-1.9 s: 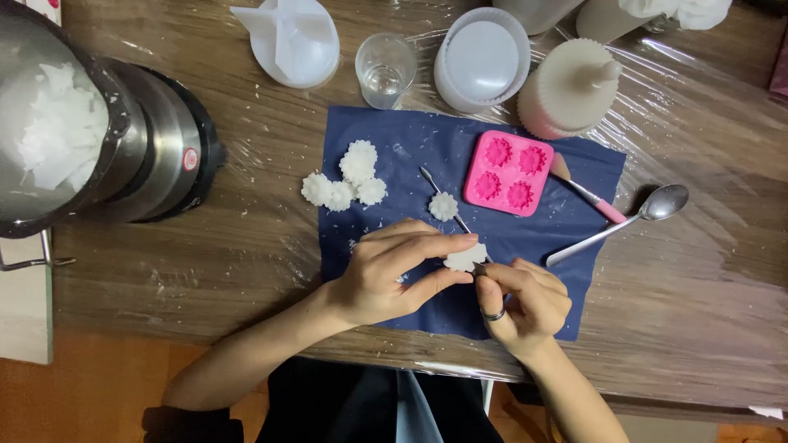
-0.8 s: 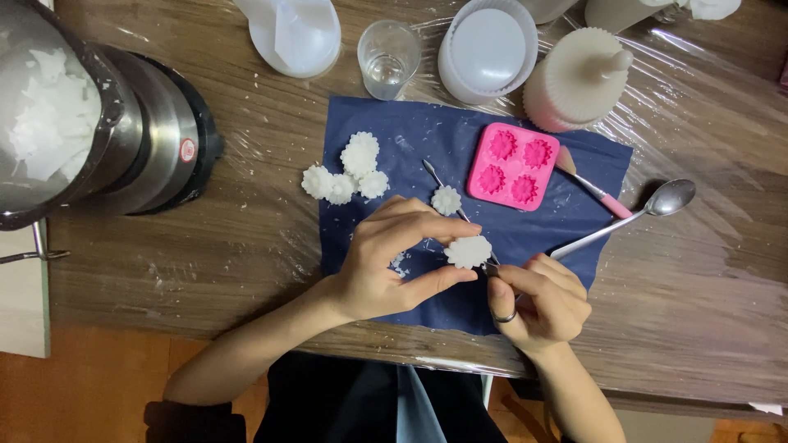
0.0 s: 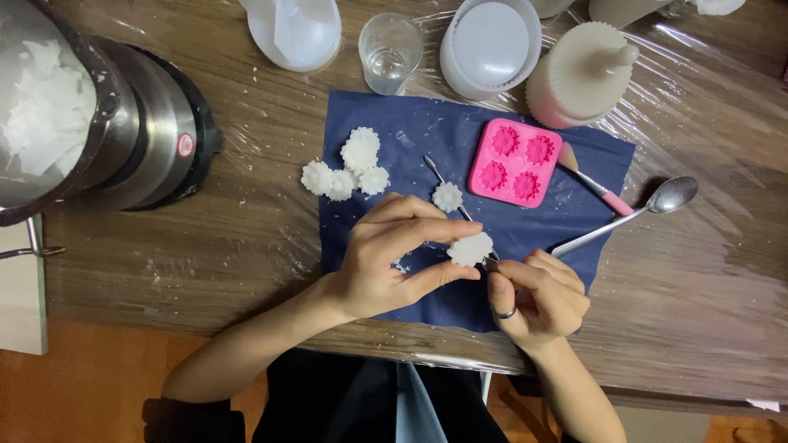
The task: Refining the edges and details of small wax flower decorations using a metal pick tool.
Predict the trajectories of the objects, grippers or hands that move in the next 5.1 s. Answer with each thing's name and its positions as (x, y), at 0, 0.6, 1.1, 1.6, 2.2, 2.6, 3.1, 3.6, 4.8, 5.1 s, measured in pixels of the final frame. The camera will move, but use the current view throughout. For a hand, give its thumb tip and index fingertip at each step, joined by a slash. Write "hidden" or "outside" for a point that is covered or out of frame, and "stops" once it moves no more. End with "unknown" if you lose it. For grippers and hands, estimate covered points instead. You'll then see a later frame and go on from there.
small metal blade: (491, 263) (487, 259) (476, 261) (488, 262) (485, 261) (484, 260) (498, 275) (486, 266) (506, 273) (492, 267)
right hand: (493, 271)/(492, 266) (491, 264)/(488, 262) (485, 267)/(481, 277) (494, 269)/(487, 271) (490, 270)/(486, 271) (489, 267)/(483, 269) (499, 278)/(496, 283) (494, 268)/(488, 272) (508, 278)/(504, 278) (498, 272)/(496, 273)

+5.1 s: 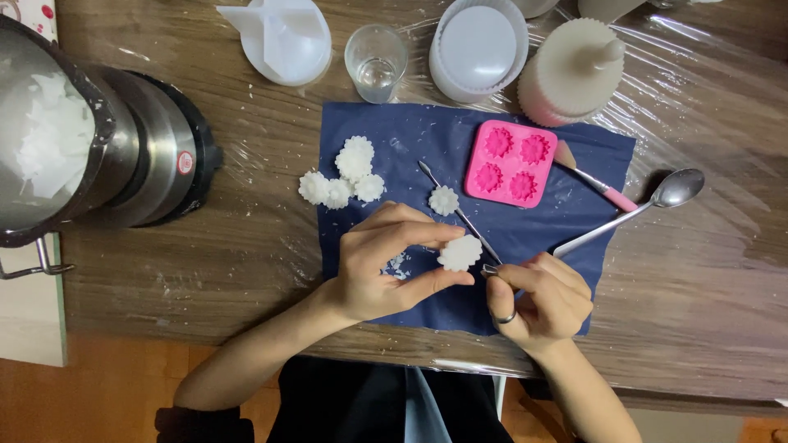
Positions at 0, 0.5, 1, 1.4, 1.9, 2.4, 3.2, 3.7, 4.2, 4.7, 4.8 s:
white wax flower: (461, 252) (462, 253) (462, 250) (463, 249) (465, 245) (459, 236) (466, 239) (443, 224) (361, 317) (363, 304) (367, 300)
small metal blade: (489, 269) (483, 266) (481, 261) (479, 260) (477, 259) (490, 258) (481, 255) (515, 266) hidden hidden hidden
left hand: (470, 267)/(461, 228) (472, 269)/(463, 235) (469, 262)/(465, 229) (465, 260)/(463, 228) (469, 258)/(469, 222) (460, 247)/(469, 219) (469, 260)/(476, 214) (453, 242)/(458, 208) (382, 305)/(390, 313) (370, 306)/(381, 287) (381, 307)/(381, 281)
right hand: (495, 275)/(494, 276) (489, 269)/(488, 271) (489, 262)/(484, 269) (485, 262)/(480, 268) (479, 264)/(476, 272) (493, 263)/(489, 269) (484, 260)/(482, 270) (521, 268)/(512, 272) (523, 401)/(515, 402) (506, 380)/(507, 390) (500, 378)/(502, 388)

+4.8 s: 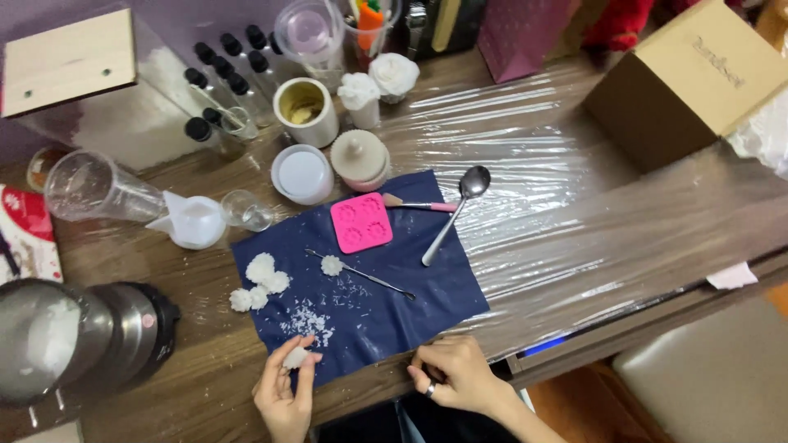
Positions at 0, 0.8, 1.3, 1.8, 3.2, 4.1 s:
white wax flower: (295, 357) (289, 277) (297, 290) (298, 294) (305, 293) (305, 290)
small metal blade: hidden hidden hidden (338, 297) (339, 291) (355, 294)
left hand: (309, 358)/(301, 338) (302, 289)/(291, 256) (316, 301)/(286, 276) (311, 302)/(291, 278) (318, 309)/(300, 278) (318, 303)/(300, 274)
right hand: (410, 366)/(422, 376) (361, 293)/(364, 298) (330, 281)/(339, 289) (337, 300)/(351, 300) (340, 294)/(348, 293) (351, 290)/(364, 295)

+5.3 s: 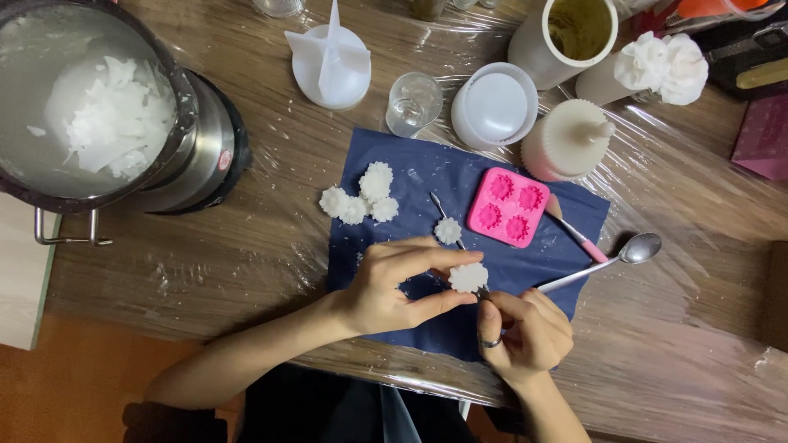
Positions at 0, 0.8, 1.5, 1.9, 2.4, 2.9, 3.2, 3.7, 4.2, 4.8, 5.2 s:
left hand: (472, 299)/(477, 256) (470, 294)/(475, 256) (471, 295)/(471, 247) (473, 298)/(473, 251) (473, 296)/(475, 251) (478, 304)/(476, 258) (467, 284)/(480, 244) (464, 290)/(476, 272) (471, 290)/(482, 256) (475, 289)/(481, 247) (476, 290)/(479, 249)

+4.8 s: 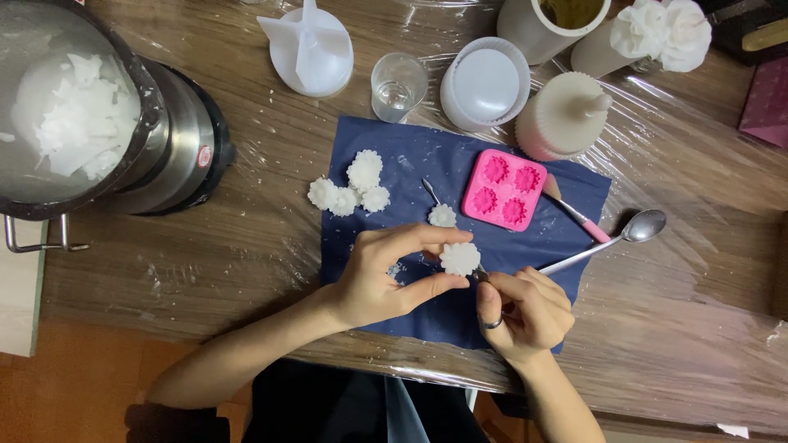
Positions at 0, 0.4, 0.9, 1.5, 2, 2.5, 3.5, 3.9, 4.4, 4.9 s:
small metal blade: (480, 277) (480, 277) (476, 273) (474, 271) (482, 275) (481, 274) (489, 281) (479, 283) (475, 278) (464, 275)
right hand: (484, 282)/(482, 280) (483, 282)/(481, 282) (478, 280)/(477, 279) (478, 275)/(472, 282) (483, 281)/(482, 283) (483, 281)/(482, 283) (493, 283)/(487, 286) (481, 286)/(479, 287) (478, 284)/(475, 284) (466, 286)/(461, 282)

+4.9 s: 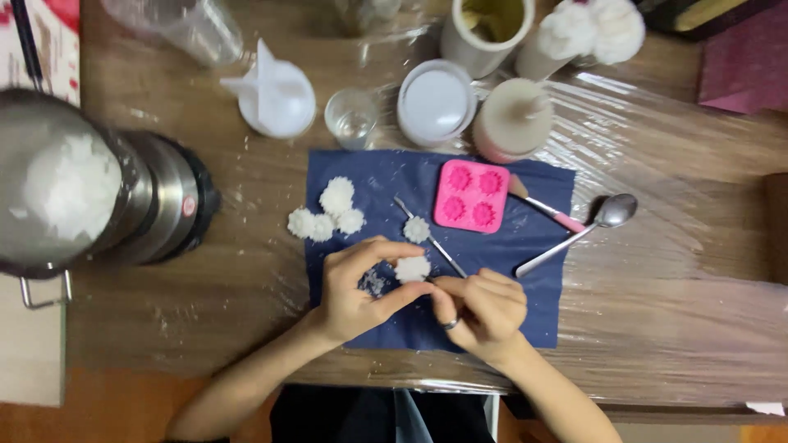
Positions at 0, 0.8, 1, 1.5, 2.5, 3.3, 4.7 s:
white wax flower: (412, 268) (424, 251) (419, 252) (416, 259) (415, 265) stops
small metal blade: (430, 281) (446, 275) (444, 274) (444, 270) (442, 277) stops
left hand: (429, 281)/(423, 250) (424, 269)/(429, 231) (422, 265)/(429, 234) (422, 275)/(421, 235) (425, 288)/(417, 248) (428, 286)/(418, 246) (426, 280)/(415, 244)
right hand: (431, 291)/(429, 287) (453, 285)/(450, 283) (450, 283)/(445, 280) (446, 275)/(447, 275) (447, 282)/(453, 285) (448, 282)/(454, 283) (446, 286)/(444, 286)

